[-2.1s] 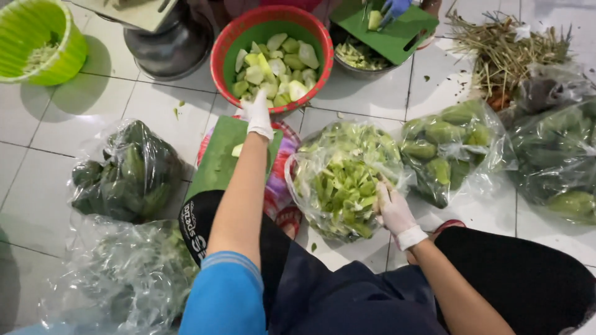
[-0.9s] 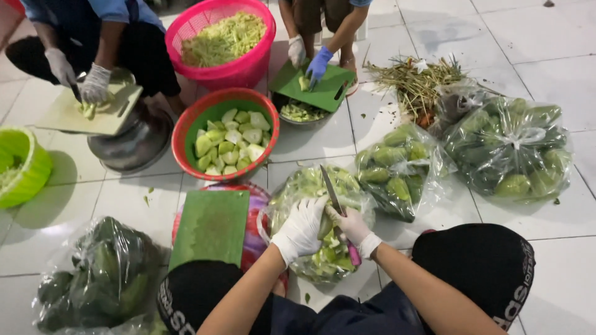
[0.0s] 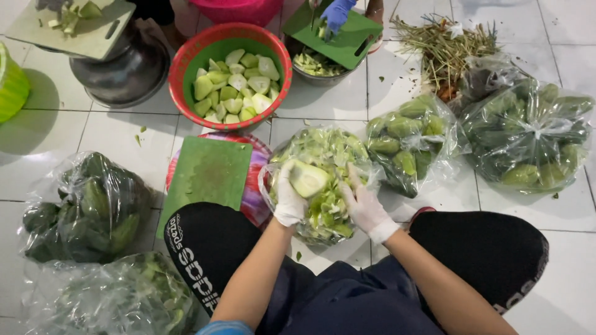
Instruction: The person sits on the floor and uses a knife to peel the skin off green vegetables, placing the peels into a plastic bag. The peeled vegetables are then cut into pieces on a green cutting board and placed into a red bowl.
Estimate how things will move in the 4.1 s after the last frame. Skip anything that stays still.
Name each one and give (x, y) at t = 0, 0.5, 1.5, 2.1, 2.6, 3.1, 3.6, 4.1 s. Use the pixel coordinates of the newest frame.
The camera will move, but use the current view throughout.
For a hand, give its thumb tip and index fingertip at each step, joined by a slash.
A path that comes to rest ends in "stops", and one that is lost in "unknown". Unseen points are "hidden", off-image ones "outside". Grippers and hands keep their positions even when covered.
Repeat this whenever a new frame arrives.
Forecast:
knife with pink handle: (352, 179) (323, 202) (320, 197) (319, 196) (348, 195) (352, 177) (358, 163) (336, 194)
peeled pale chayote half: (308, 179) (290, 170) (296, 172) (296, 173) (314, 180) (326, 191) (318, 190) (293, 170)
left hand: (293, 160)/(300, 163) (285, 148)/(277, 153) (284, 161)/(282, 161) (287, 157)/(287, 156) (299, 158)/(305, 161) (308, 163)/(330, 176) (315, 177)/(322, 171) (274, 152)/(286, 149)
right hand: (337, 185)/(344, 163) (329, 213)/(323, 200) (322, 208)/(318, 190) (326, 212)/(321, 189) (327, 188)/(339, 181) (334, 173)/(339, 166) (345, 177)/(354, 161) (329, 199)/(326, 186)

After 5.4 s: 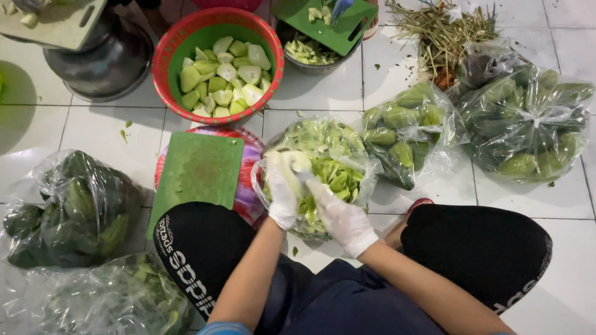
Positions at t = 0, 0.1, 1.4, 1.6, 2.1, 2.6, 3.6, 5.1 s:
knife with pink handle: (310, 183) (315, 181) (338, 207) (327, 189) (320, 181) (317, 183) (316, 183) (333, 180)
peeled pale chayote half: (292, 170) (297, 171) (307, 179) (304, 177) (306, 177) (304, 181) (307, 184) (315, 182)
left hand: (276, 154)/(287, 150) (279, 156)/(290, 152) (291, 152)/(311, 161) (289, 150)/(307, 156) (294, 151)/(307, 155) (294, 149)/(301, 153) (295, 156)/(303, 164) (297, 161)/(317, 161)
right hand: (316, 204)/(305, 178) (317, 201)/(307, 176) (329, 196)/(323, 198) (330, 198)/(327, 198) (328, 203)/(320, 180) (325, 202)/(321, 186) (324, 204)/(318, 178) (325, 188)/(343, 166)

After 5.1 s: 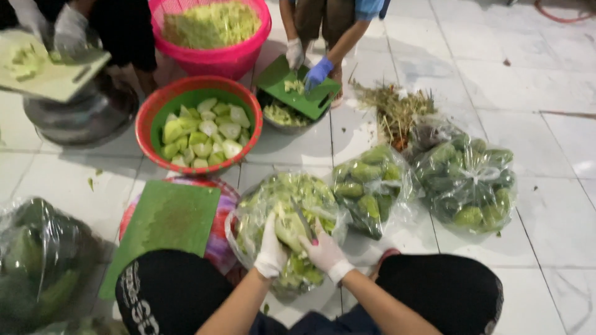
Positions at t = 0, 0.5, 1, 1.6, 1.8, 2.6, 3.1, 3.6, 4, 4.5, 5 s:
knife with pink handle: (307, 228) (315, 219) (329, 215) (311, 243) (306, 237) (301, 227) (314, 232) (288, 234) (286, 235) (286, 235) (289, 223)
peeled pale chayote half: (291, 230) (293, 225) (305, 244) (280, 211) (278, 212) (278, 220) (272, 213) (261, 208) stops
left hand: (273, 208)/(293, 209) (276, 207)/(288, 210) (304, 223)/(312, 227) (264, 197)/(272, 194) (258, 200)/(274, 197) (280, 207)/(265, 200) (256, 201)/(258, 198) (243, 193)/(245, 192) stops
right hand: (300, 235)/(317, 214) (298, 235)/(315, 209) (311, 231)/(324, 194) (299, 233)/(296, 221) (290, 235)/(290, 224) (297, 224)/(295, 230) (304, 226)/(303, 225) (296, 246)/(287, 231) (290, 248)/(286, 236) (288, 251)/(292, 242) (296, 243)/(292, 219)

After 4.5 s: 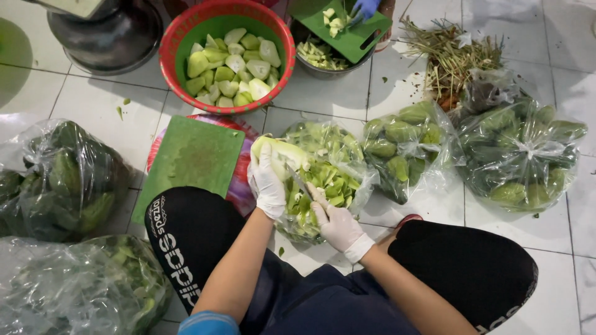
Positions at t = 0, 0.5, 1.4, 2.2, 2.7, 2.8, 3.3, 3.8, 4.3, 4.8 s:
knife with pink handle: (306, 190) (311, 179) (341, 176) (441, 200) (428, 165) (421, 166) (421, 172) (422, 180) (423, 187) (453, 182)
peeled pale chayote half: (280, 157) (279, 158) (245, 48) stops
whole dark green chayote: hidden hidden hidden hidden hidden hidden hidden (417, 162) (418, 162) (448, 166)
left hand: (267, 140)/(262, 142) (268, 138)/(265, 143) (234, 83)/(244, 89) (292, 147)/(288, 143) (372, 166)/(376, 160) (397, 177)/(403, 173) (395, 206)/(396, 198) (395, 176)/(400, 173) (368, 181)/(371, 176) (325, 178)/(327, 169)
right hand: (307, 207)/(311, 197) (317, 200)/(315, 175) (342, 192)/(341, 175) (422, 183)/(418, 190) (422, 172)/(423, 178) (415, 171)/(417, 173) (411, 169)/(430, 163) (408, 165)/(419, 167) (408, 164)/(421, 163) (441, 164)/(460, 161)

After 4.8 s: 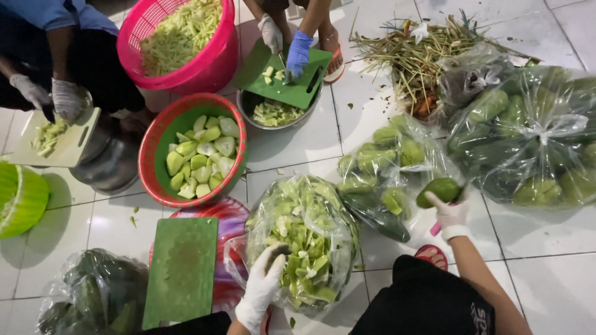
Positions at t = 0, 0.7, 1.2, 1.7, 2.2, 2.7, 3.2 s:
knife with pink handle: (449, 210) (303, 268) (318, 262) (309, 264) (330, 256) (313, 252) (320, 256)
whole dark green chayote: (438, 193) (295, 276) (294, 252) (288, 254) (292, 248) (294, 249) (302, 249)
left hand: (283, 259)/(287, 245) (312, 307)/(307, 263) (300, 272)/(289, 249) (296, 267)/(286, 251) (296, 262)/(286, 248) (301, 262)/(287, 242) (309, 266)/(292, 243)
right hand: (424, 194)/(452, 180) (269, 317)/(294, 263) (316, 281)/(324, 266) (328, 281)/(328, 271) (331, 267)/(332, 258) (312, 264)/(321, 265) (317, 266)/(328, 267)

